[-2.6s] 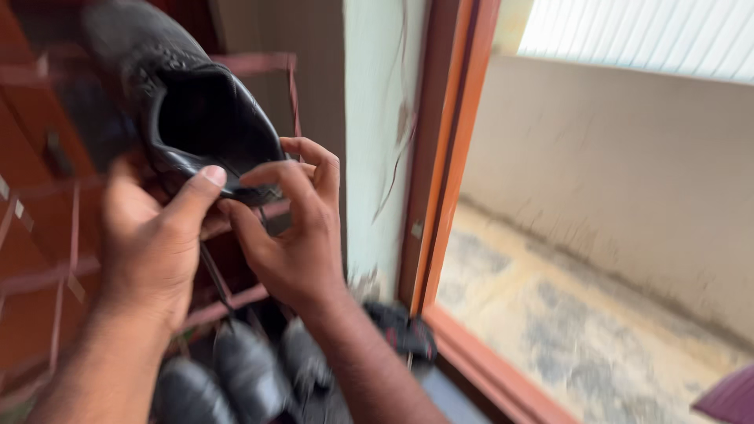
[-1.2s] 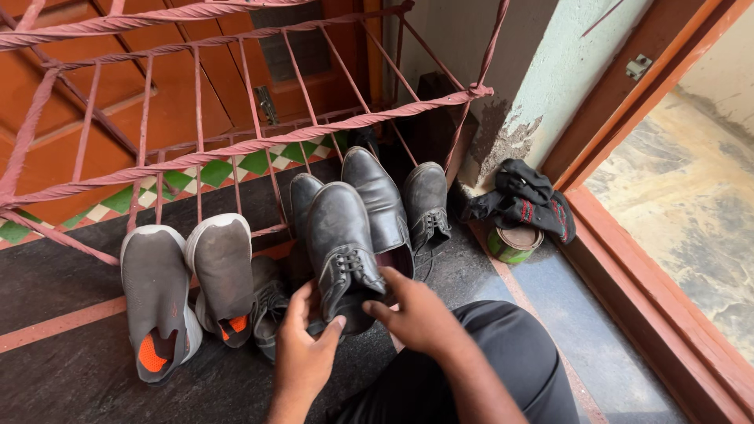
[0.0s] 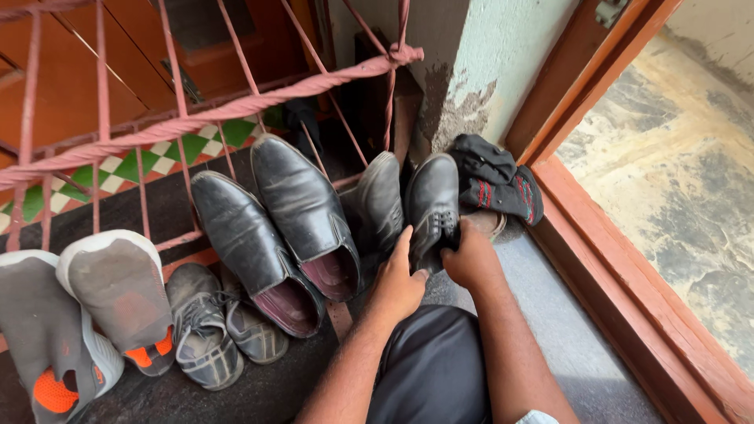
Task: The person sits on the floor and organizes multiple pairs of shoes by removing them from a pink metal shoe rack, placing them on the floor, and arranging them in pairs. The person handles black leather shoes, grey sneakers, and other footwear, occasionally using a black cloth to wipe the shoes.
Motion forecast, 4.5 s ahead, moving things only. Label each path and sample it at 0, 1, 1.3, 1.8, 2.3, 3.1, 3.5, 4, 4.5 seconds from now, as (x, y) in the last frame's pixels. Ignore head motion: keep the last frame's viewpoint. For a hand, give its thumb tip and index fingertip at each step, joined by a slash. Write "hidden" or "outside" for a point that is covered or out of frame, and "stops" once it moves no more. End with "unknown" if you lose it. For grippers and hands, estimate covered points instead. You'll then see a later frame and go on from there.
black lace-up shoe: (432, 214) (372, 214) (379, 224) (377, 229) (391, 215) (389, 253) (381, 239) (371, 244) (357, 262)
black lace-up shoe: (381, 203) (381, 203) (406, 180) (408, 184) (434, 209) (429, 238) (423, 235) (414, 228) (399, 247)
left hand: (424, 274)/(405, 225) (379, 254)/(349, 233) (364, 261)/(349, 235) (360, 265)/(349, 239) (380, 260)/(362, 222) (386, 285)/(376, 249) (382, 276)/(378, 238) (363, 291)/(364, 282) (172, 384)/(162, 364)
right hand: (447, 254)/(459, 228) (418, 238)/(415, 220) (409, 225)/(420, 216) (413, 215)/(424, 200) (435, 240)/(439, 212) (451, 253)/(454, 228) (430, 268)/(429, 250) (394, 267)/(395, 250) (219, 375)/(216, 352)

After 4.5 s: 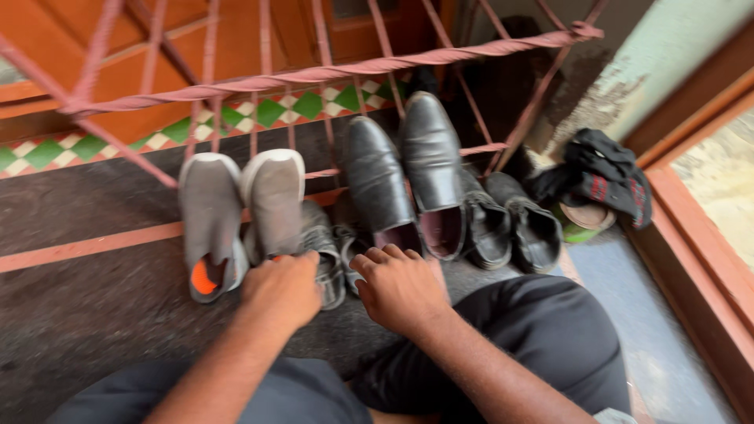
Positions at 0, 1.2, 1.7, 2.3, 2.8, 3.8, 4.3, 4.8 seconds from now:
grey and orange slip-on sneaker: (212, 224) (225, 208) (224, 208) (204, 213) (196, 249) (161, 294) stops
grey and orange slip-on sneaker: (275, 206) (282, 198) (276, 195) (258, 205) (252, 247) (224, 247) (224, 268) (224, 268)
small worn grey lace-up shoe: (322, 250) (322, 250) (322, 250) (322, 250) (322, 250) (322, 250) (317, 242) (292, 243)
left hand: (318, 286)/(308, 269) (259, 268)/(251, 251) (262, 274)/(249, 239) (245, 270)/(232, 252) (231, 290)/(229, 288) (236, 271)/(233, 243) (331, 298)/(325, 269) (312, 312)/(300, 298)
right hand: (362, 286)/(360, 267) (298, 251)/(312, 196) (282, 252)/(277, 196) (258, 254)/(245, 206) (256, 275)/(235, 241) (255, 287)/(237, 266) (347, 292)/(345, 262) (341, 300)/(322, 266)

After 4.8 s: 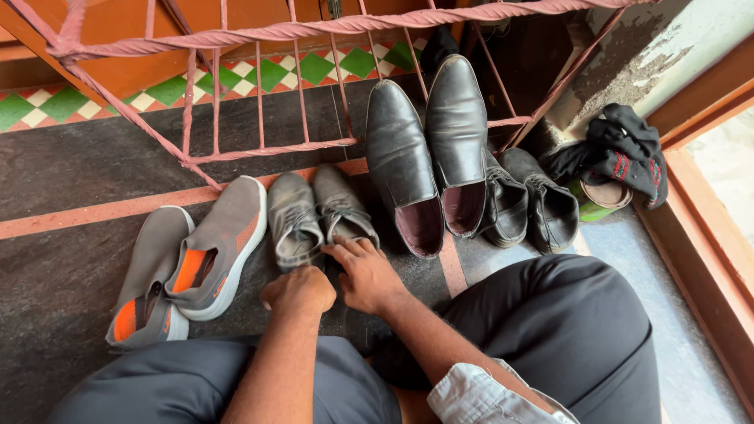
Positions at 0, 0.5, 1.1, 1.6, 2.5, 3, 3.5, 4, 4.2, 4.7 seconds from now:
small worn grey lace-up shoe: (344, 216) (337, 219) (351, 255) (355, 255) (355, 254) (357, 249) (357, 248) (354, 248) (357, 246) (368, 248)
left hand: (318, 294)/(302, 279) (335, 235)/(332, 214) (346, 268)/(351, 250) (355, 271)/(352, 257) (354, 257)/(346, 255) (352, 243)/(346, 247) (350, 246)/(349, 251) (353, 255)/(348, 246) (350, 248)/(346, 239) (362, 252)/(360, 242)
right hand: (348, 281)/(327, 245) (353, 254)/(348, 248) (363, 264)/(362, 255) (369, 267)/(376, 264) (380, 261)/(382, 251) (371, 262)/(374, 254) (359, 266)/(366, 240) (364, 256)/(369, 252) (367, 258)/(371, 257) (400, 237)/(396, 228)

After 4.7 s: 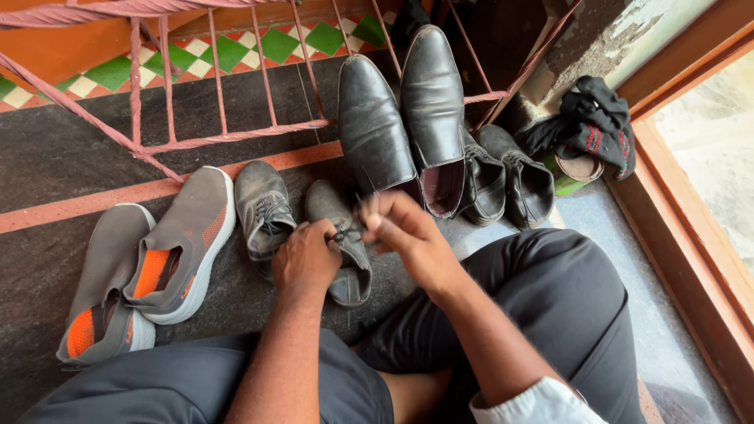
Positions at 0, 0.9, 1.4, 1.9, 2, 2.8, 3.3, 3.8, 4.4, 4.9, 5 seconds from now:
left hand: (335, 244)/(333, 233) (307, 193)/(321, 190) (331, 241)/(328, 232) (339, 241)/(329, 241) (335, 241)/(328, 241) (337, 248)/(332, 226) (342, 251)/(335, 231) (343, 225)/(340, 229) (264, 175)/(268, 175) (335, 253)/(331, 231) (336, 253)/(339, 225)
right hand: (373, 226)/(369, 217) (339, 250)/(347, 232) (344, 242)/(341, 222) (343, 251)/(344, 230) (341, 253)/(343, 233) (341, 231)/(348, 235) (357, 228)/(365, 214) (348, 260)/(355, 243) (354, 260)/(354, 249) (346, 251)/(355, 230) (346, 249)/(353, 232)

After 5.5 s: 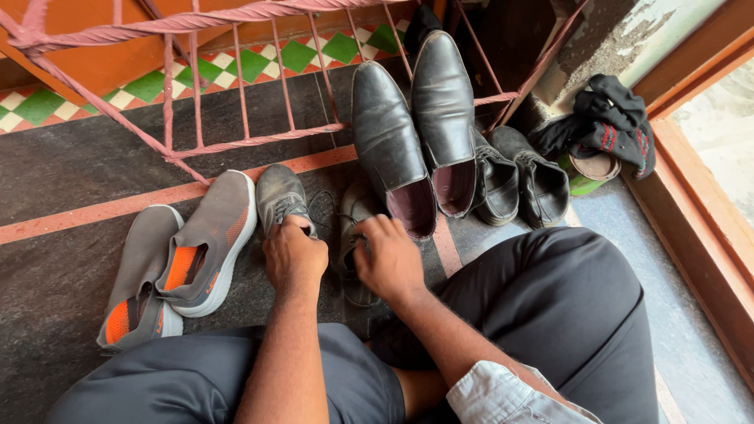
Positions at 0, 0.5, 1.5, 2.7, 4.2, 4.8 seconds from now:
small worn grey lace-up shoe: (284, 210) (280, 216) (294, 229) (302, 239) stops
left hand: (313, 244)/(303, 226) (287, 219)/(277, 205) (293, 215)/(295, 216) (277, 204)/(234, 173) (298, 219)/(296, 222) (310, 240)/(307, 234)
right hand: (361, 243)/(360, 228) (321, 244)/(310, 226) (317, 254)/(313, 236) (335, 243)/(317, 223) (335, 242)/(315, 231) (309, 232)/(315, 236)

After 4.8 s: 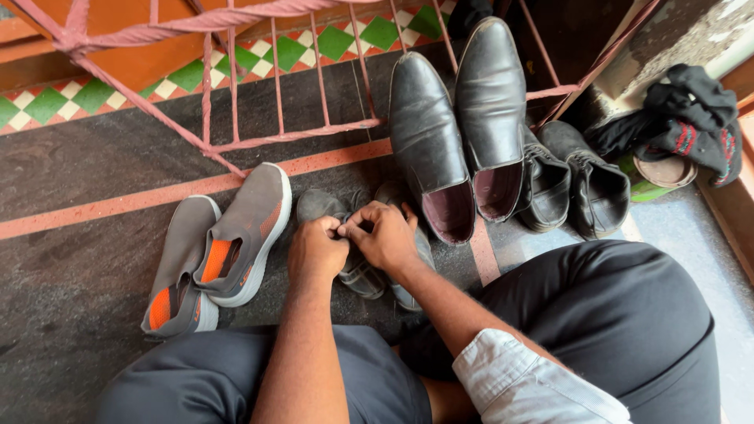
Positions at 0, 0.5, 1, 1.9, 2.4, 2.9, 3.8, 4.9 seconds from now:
small worn grey lace-up shoe: (339, 241) (344, 244) (347, 245) (351, 242) (354, 240) (347, 232) (338, 217) (336, 209)
left hand: (344, 237)/(341, 230) (343, 242)/(340, 235) (354, 241)/(348, 238) (352, 235)/(349, 233) (347, 226)/(349, 225) (314, 203)/(310, 186) (332, 237)/(312, 226) (359, 254)/(349, 229)
right hand: (343, 230)/(350, 234) (353, 207)/(364, 213) (366, 177)/(366, 181) (361, 230)/(364, 224) (365, 211)/(369, 223) (362, 200)/(363, 162) (367, 250)/(352, 230) (404, 295)/(385, 247)

